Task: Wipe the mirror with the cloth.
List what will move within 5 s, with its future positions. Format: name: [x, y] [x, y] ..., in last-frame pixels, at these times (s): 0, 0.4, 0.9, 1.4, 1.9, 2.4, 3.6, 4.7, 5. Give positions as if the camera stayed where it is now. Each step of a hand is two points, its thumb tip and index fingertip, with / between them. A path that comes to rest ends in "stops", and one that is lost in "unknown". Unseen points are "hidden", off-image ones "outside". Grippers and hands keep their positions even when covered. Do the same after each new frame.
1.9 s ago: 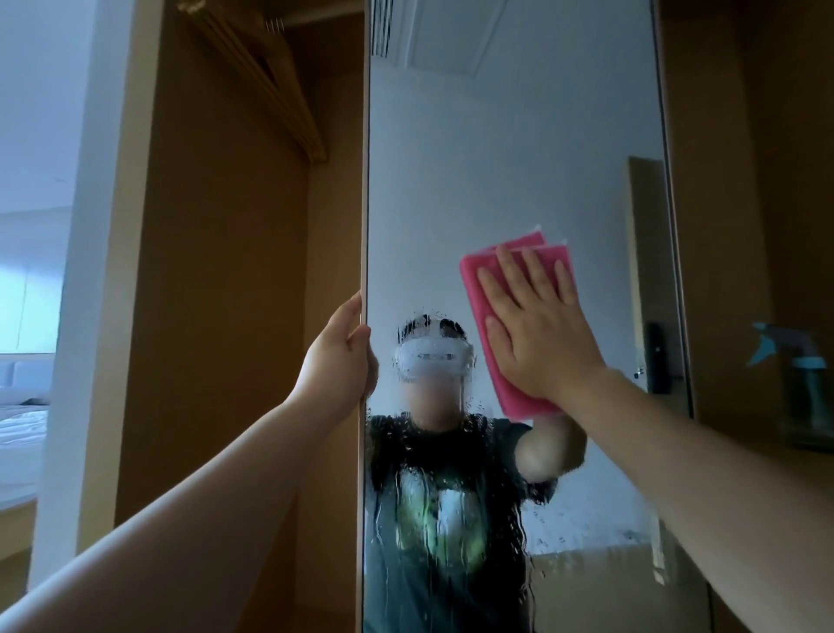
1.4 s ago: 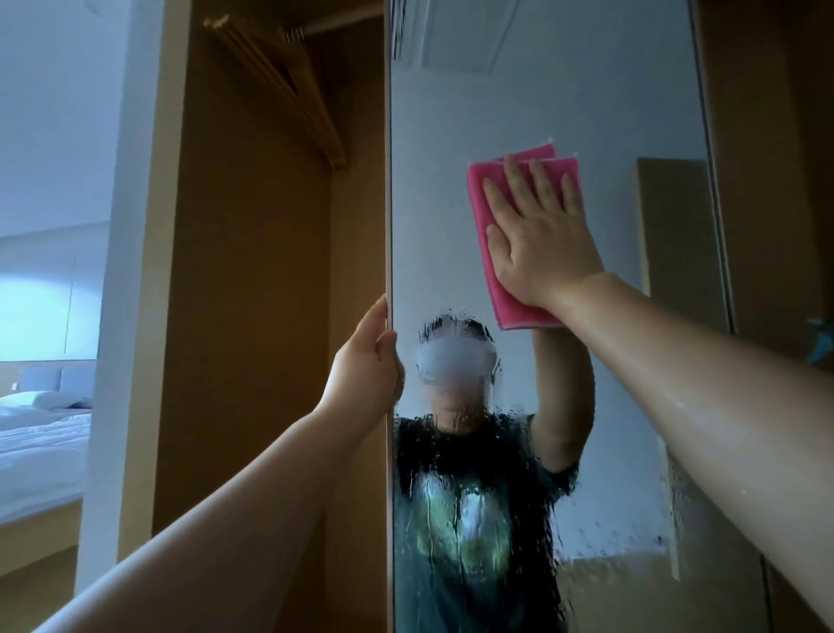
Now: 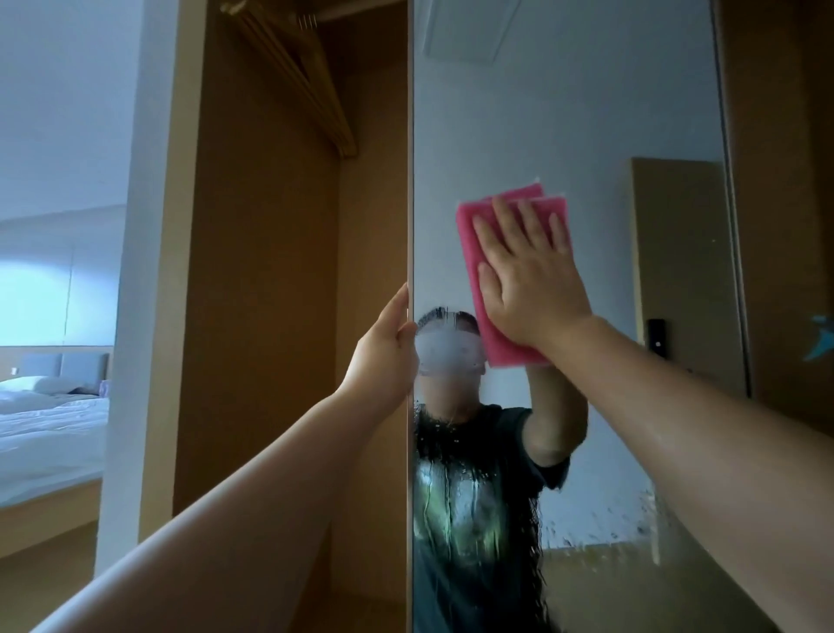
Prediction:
pink cleaning cloth: [516, 275] [486, 216] [468, 252] [470, 332] [479, 410] [473, 405] [461, 535] [562, 458] [583, 493]
left hand: [407, 323]/[414, 277] [405, 326]/[416, 274] [408, 322]/[414, 272] [404, 339]/[421, 284] [400, 372]/[416, 338] [389, 482]/[408, 438] [383, 526]/[418, 462] [404, 488]/[415, 458] [405, 488]/[413, 457]
right hand: [484, 261]/[483, 214] [449, 199]/[452, 153] [428, 248]/[427, 201] [425, 328]/[425, 276] [435, 412]/[430, 355] [441, 410]/[432, 355] [418, 543]/[421, 474] [526, 456]/[519, 400] [545, 488]/[543, 427]

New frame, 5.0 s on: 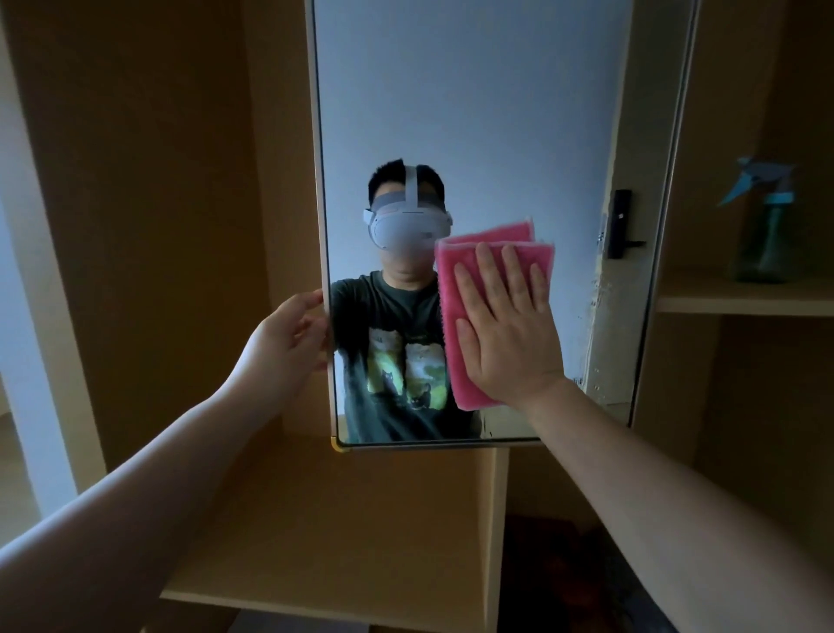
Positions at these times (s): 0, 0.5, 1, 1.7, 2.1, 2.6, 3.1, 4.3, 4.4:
pink cleaning cloth: [495, 316] [508, 363] [533, 364] [608, 305] [603, 375] [576, 391] [530, 397] [372, 411] [364, 413]
right hand: [461, 313]/[463, 257] [476, 363]/[479, 310] [508, 368]/[501, 313] [577, 295]/[596, 240] [571, 369]/[587, 316] [544, 388]/[574, 335] [491, 400]/[524, 350] [330, 437]/[342, 379] [329, 442]/[337, 385]

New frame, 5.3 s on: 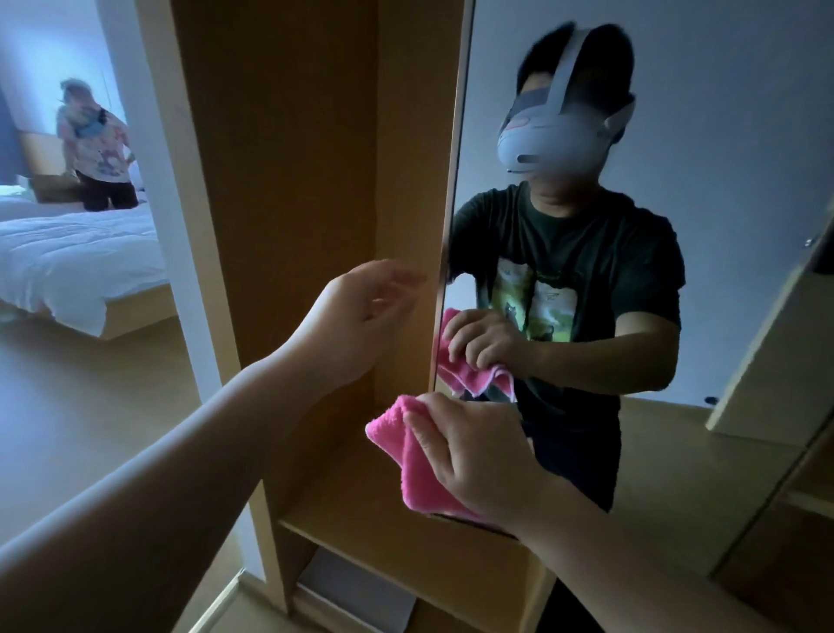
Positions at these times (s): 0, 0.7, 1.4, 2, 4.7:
pink cleaning cloth: [424, 454] outside hidden hidden hidden
left hand: [409, 289]/[427, 271] outside unknown
right hand: [405, 409]/[408, 413] outside unknown

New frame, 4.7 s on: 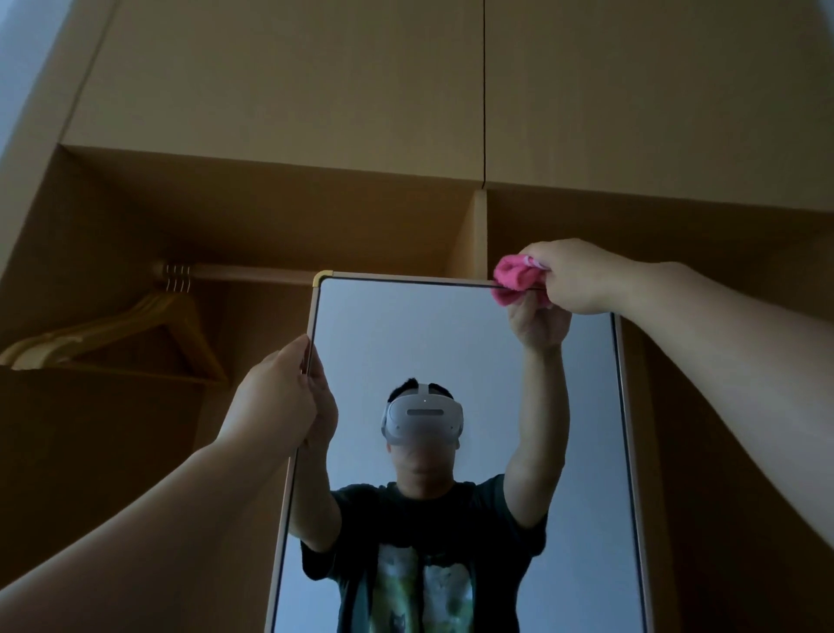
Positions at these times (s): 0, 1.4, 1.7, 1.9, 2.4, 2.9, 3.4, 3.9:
pink cleaning cloth: [519, 274] [615, 287] [623, 303] [626, 329] [634, 383] [642, 444] [647, 502] [656, 565]
right hand: [543, 284]/[511, 278] [620, 308]/[604, 294] [625, 326]/[613, 318] [626, 351]/[615, 343] [631, 407]/[617, 401] [642, 468]/[627, 454] [646, 532]/[632, 508] [659, 604]/[643, 574]

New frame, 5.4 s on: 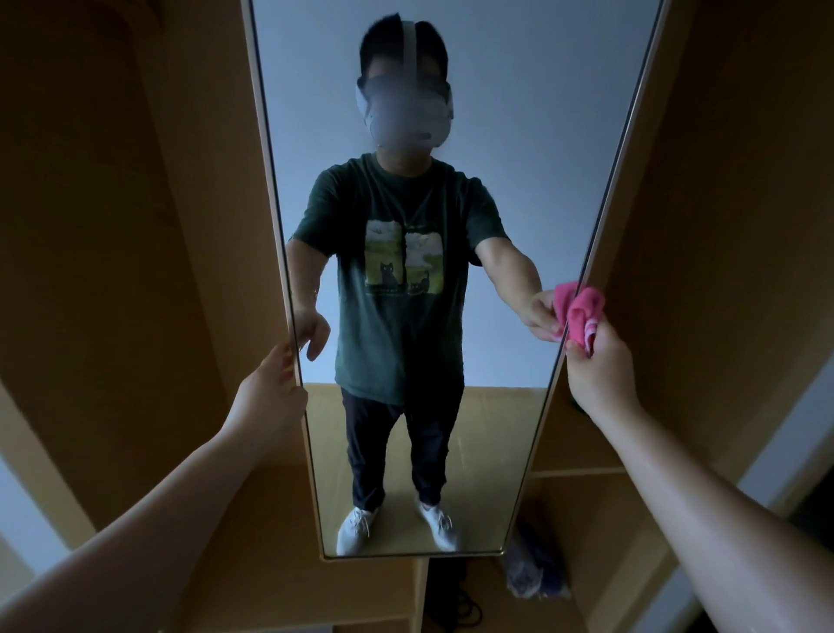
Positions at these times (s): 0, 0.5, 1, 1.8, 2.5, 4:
pink cleaning cloth: [585, 316] [572, 359] [558, 402] [546, 443] [537, 481] [522, 541]
right hand: [569, 338]/[570, 322] [560, 379]/[559, 364] [549, 419]/[549, 405] [537, 463]/[537, 455] [529, 494]/[529, 483] [521, 555]/[519, 545]

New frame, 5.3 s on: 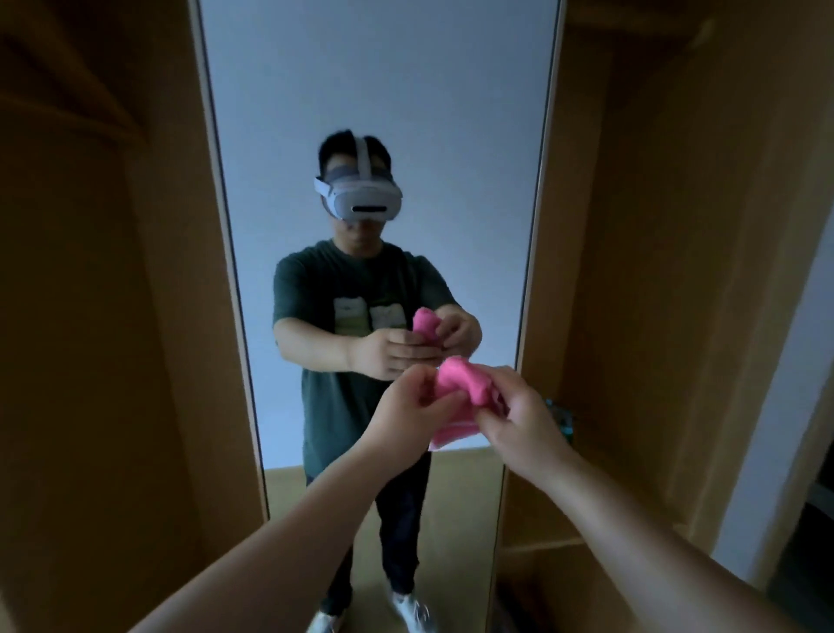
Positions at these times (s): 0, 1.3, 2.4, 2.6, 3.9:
pink cleaning cloth: [460, 395] outside [204, 17] [209, 53] [216, 160]
left hand: [464, 397]/[455, 393] outside [203, 7]/[202, 9] [213, 47]/[212, 47] [217, 155]/[222, 149]
right hand: [472, 403]/[453, 377] outside [562, 61]/[538, 88] [560, 94]/[533, 129] [542, 196]/[520, 217]

